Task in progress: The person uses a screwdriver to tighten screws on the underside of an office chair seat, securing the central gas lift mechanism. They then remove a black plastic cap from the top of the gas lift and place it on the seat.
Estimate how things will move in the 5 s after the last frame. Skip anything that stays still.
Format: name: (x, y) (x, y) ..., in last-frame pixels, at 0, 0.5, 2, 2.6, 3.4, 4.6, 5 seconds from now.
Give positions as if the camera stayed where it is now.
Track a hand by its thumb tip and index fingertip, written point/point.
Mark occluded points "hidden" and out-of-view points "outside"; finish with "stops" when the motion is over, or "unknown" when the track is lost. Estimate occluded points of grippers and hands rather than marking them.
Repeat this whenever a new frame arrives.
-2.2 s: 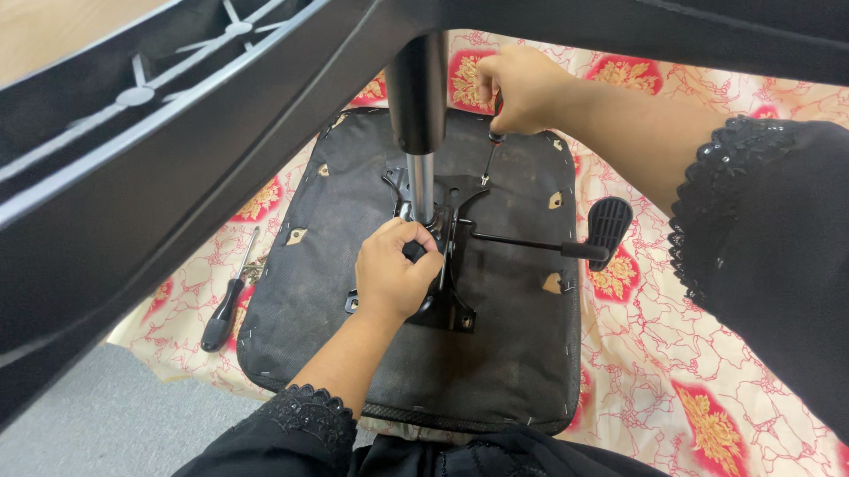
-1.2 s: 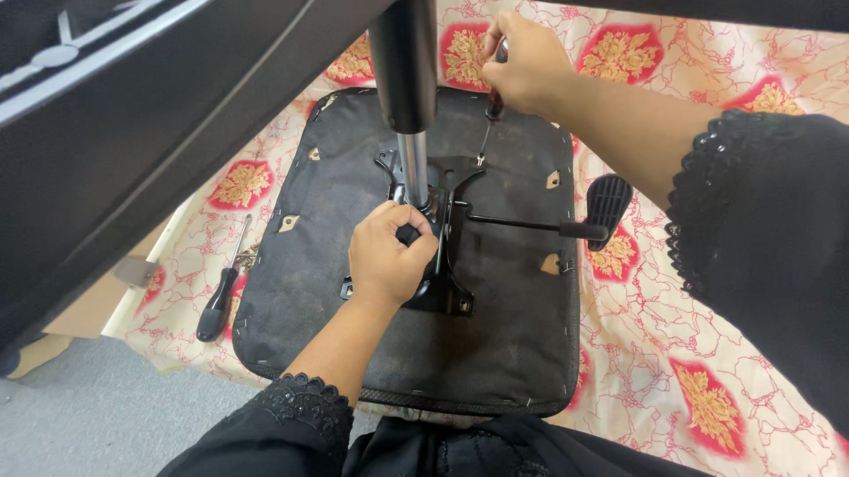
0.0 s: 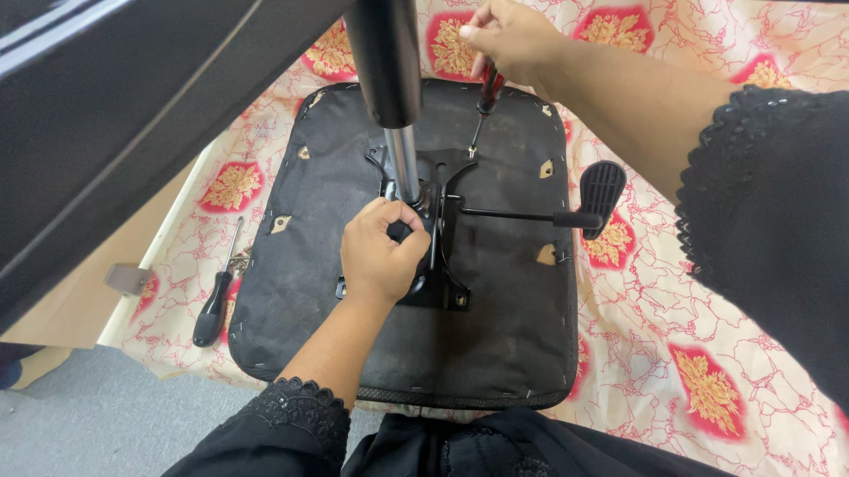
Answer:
red and black screwdriver: (488, 98) (489, 103) (482, 126) (487, 111) (488, 116) (486, 109) (481, 109)
right hand: (468, 36)/(474, 37) (484, 76)/(509, 75) (504, 113)/(480, 126) (481, 95)/(489, 83) (487, 99)/(522, 107) (478, 90)/(490, 88) (463, 92)/(463, 57)

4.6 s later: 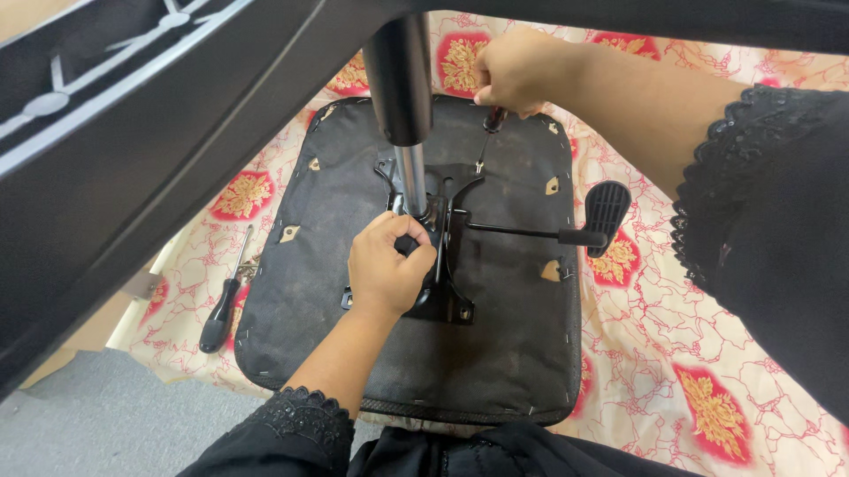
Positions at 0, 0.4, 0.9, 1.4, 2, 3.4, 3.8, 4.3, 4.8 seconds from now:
red and black screwdriver: (494, 121) (488, 121) (487, 123) (491, 120) (496, 113) (502, 123) (516, 124) (497, 109) (496, 122)
right hand: (486, 102)/(498, 100) (472, 104)/(472, 70) (498, 106)/(484, 101) (477, 90)/(478, 49) (517, 105)/(497, 110) (510, 123)/(509, 107) (550, 115)/(533, 119) (491, 132)/(497, 97) (501, 118)/(501, 96)

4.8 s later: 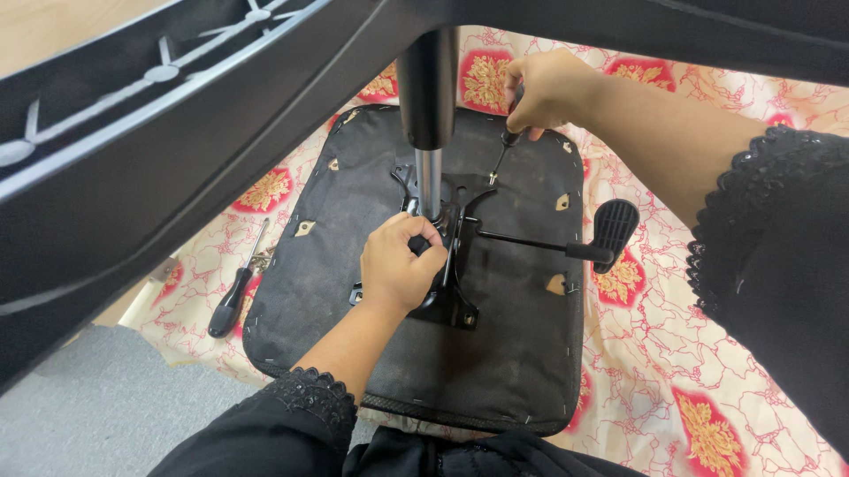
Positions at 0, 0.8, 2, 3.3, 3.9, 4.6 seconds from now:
red and black screwdriver: (511, 133) (513, 133) (510, 137) (521, 140) (527, 144) (563, 148)
right hand: (516, 129)/(518, 108) (515, 118)/(537, 115) (519, 123)/(539, 125) (540, 129)/(532, 135) (533, 132)/(544, 135) (584, 152)/(575, 140)

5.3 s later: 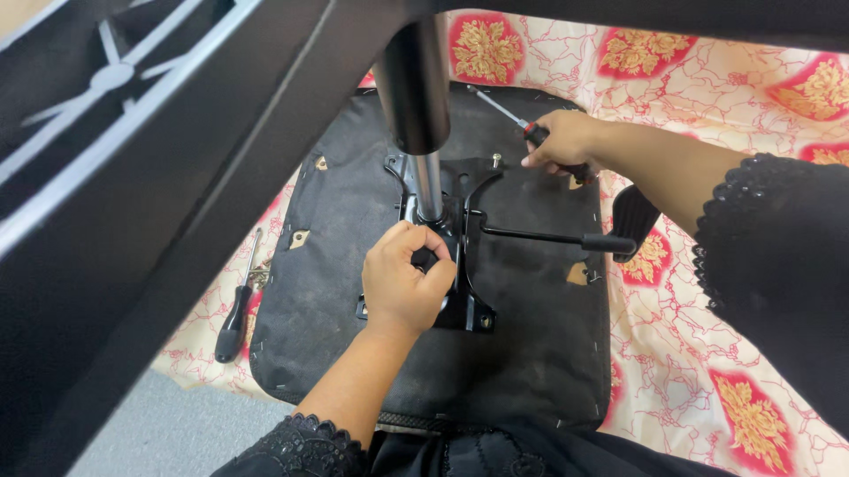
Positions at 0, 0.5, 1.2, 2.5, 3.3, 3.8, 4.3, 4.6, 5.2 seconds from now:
red and black screwdriver: (536, 134) (488, 138) (491, 134) (485, 144) (486, 150) (485, 139) (522, 155) (541, 258) (466, 458)
small metal screw: (496, 160) hidden hidden hidden hidden hidden (498, 188) (497, 255) (444, 362)
left hand: (445, 258)/(440, 258) (442, 259)/(436, 259) (442, 261)/(437, 259) (442, 262)/(437, 260) (441, 267)/(436, 265) (445, 265)/(440, 263) (445, 261)/(437, 260) (457, 277)/(450, 257) (437, 380)/(440, 358)
right hand: (525, 166)/(538, 157) (490, 161)/(500, 152) (481, 161)/(500, 147) (499, 163)/(491, 161) (493, 173)/(496, 160) (488, 157)/(484, 148) (484, 172)/(503, 164) (494, 233)/(510, 236) (460, 332)/(484, 340)

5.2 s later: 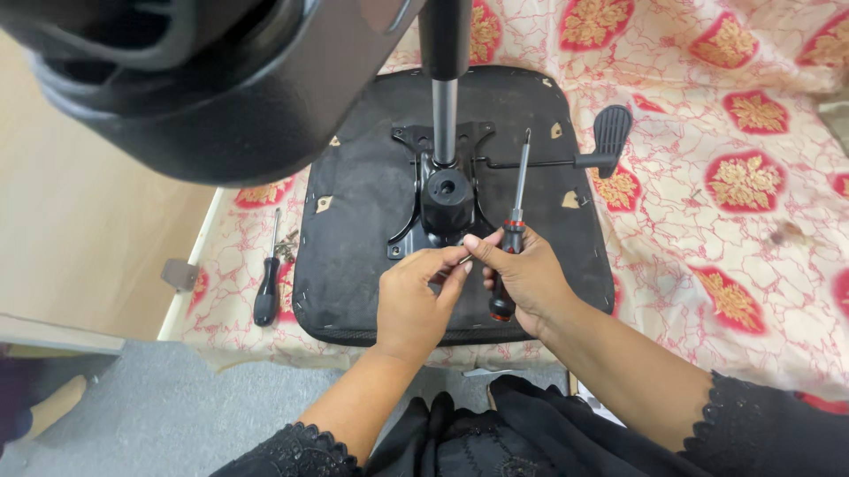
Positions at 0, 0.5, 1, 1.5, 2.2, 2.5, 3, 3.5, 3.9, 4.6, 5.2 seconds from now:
red and black screwdriver: (512, 238) (508, 271) (640, 256) (631, 262) (617, 267) (623, 275) stops
small metal screw: (466, 258) (423, 285) hidden hidden hidden hidden hidden hidden hidden hidden hidden
chair base with gas lift and mounting plate: (444, 122) (444, 122) (444, 122) (444, 122) (444, 122) (444, 122) (444, 122) (444, 122) (428, 147) (458, 96) (427, 100)
left hand: (465, 266)/(464, 248) (412, 294)/(411, 281) (272, 281)/(270, 277) (278, 283)/(277, 277) (286, 282)/(287, 273) (372, 307)/(354, 270) (377, 313)/(353, 269) (417, 256)/(269, 105) (333, 115)/(194, 53) unknown
right hand: (472, 239)/(491, 245) (484, 265)/(482, 278) (615, 264)/(621, 258) (607, 275)/(626, 249) (601, 269)/(611, 248) (523, 300)/(542, 257) (526, 304)/(546, 258) (495, 115)/(533, 60) (416, 67)/(433, 11) (432, 33)/(459, 14) (446, 153)/(474, 109)

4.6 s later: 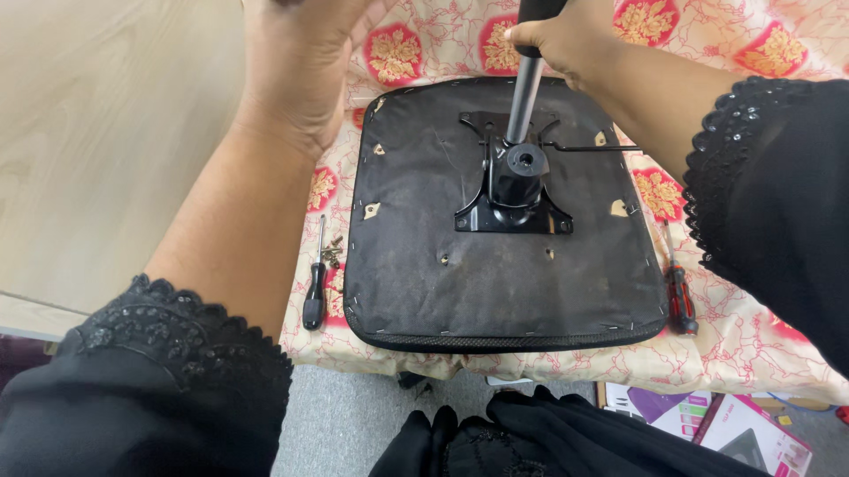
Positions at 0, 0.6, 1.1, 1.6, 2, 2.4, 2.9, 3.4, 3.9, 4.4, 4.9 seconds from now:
red and black screwdriver: (677, 284) (677, 284) (677, 284) (670, 277) (691, 196) (646, 91) (581, 96) (571, 91) (607, 94) (631, 151) (625, 222)
right hand: (514, 36)/(540, 20) (529, 144)/(565, 102) (529, 291)/(530, 267) (670, 309)/(673, 277) (710, 202)/(733, 188) (707, 84)/(694, 74) (636, 87)/(631, 80) (623, 85)/(622, 80) (670, 78)/(661, 78) (611, 168)/(634, 148) (577, 243)/(569, 217)

